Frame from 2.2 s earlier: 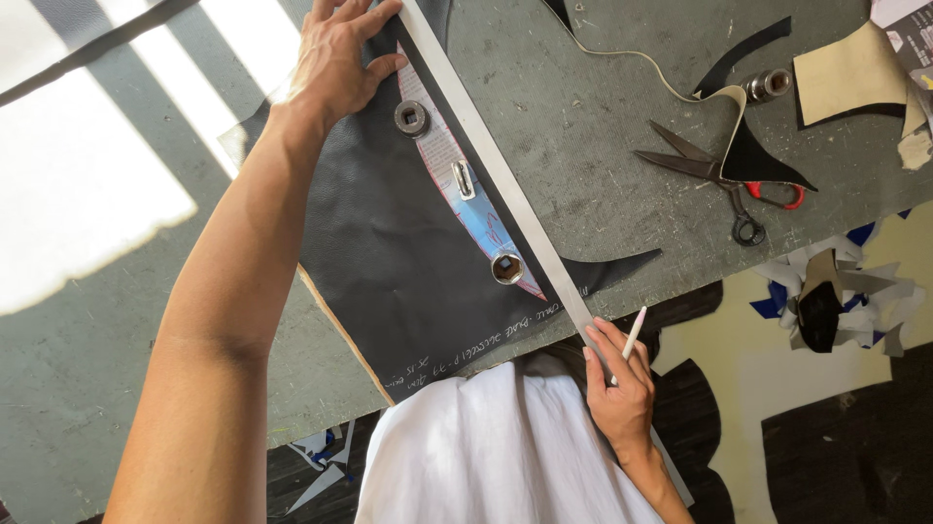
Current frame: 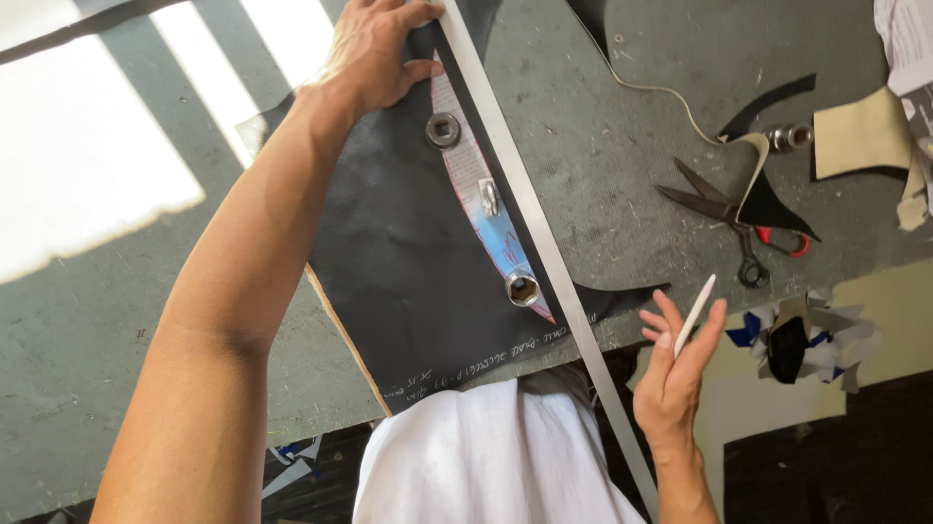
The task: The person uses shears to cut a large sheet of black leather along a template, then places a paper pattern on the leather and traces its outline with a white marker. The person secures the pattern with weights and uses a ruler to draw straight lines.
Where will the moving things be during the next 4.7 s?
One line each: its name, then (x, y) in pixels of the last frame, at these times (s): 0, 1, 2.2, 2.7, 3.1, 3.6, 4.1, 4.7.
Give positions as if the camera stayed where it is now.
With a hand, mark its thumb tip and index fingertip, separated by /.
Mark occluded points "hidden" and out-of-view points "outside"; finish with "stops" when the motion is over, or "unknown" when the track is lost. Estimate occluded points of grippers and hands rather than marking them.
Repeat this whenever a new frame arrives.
long metal ruler: (545, 250) (525, 191) (548, 243) (539, 244) (549, 260) (545, 266) (533, 270) (529, 266)
white marker pen: (694, 314) (458, 46) (623, 405) (570, 323) (640, 412) (626, 402) (610, 404) (608, 403)
right hand: (666, 335)/(705, 298) (474, 62)/(463, 36) (619, 416)/(619, 381) (576, 344)/(576, 317) (641, 432)/(633, 406) (607, 410)/(611, 405) (590, 412)/(596, 406) (589, 411)/(594, 405)

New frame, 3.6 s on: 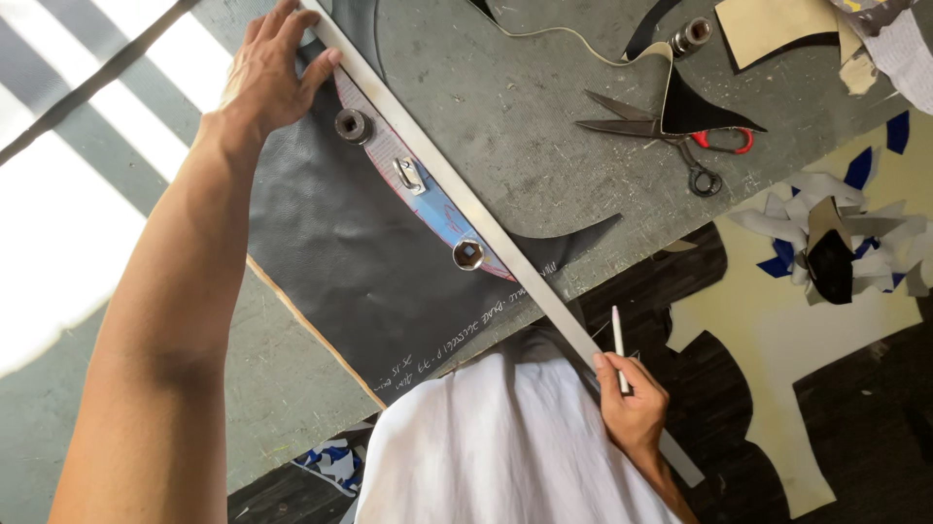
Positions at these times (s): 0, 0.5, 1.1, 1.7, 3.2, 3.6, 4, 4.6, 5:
long metal ruler: (485, 227) (478, 234) (475, 232) (478, 235) (469, 223) (473, 227) (474, 228) (477, 229) (594, 158)
white marker pen: (618, 346) (604, 352) (603, 352) (604, 352) (519, 237) (503, 228) (425, 137) (621, 330) (745, 257)
left hand: (350, 52)/(323, 5) (356, 76)/(311, 4) (367, 108)/(313, 7) (365, 105)/(309, 24) (294, 164)/(306, 159) (438, 268)/(455, 207) (441, 270)/(460, 210) (446, 262)/(461, 208) (442, 294)/(427, 229)
right hand: (600, 358)/(605, 353) (586, 365)/(592, 358) (585, 364)/(591, 357) (586, 365)/(593, 357) (539, 258)/(526, 230) (527, 251)/(510, 225) (460, 159)/(431, 137) (622, 366)/(609, 347) (748, 271)/(739, 259)

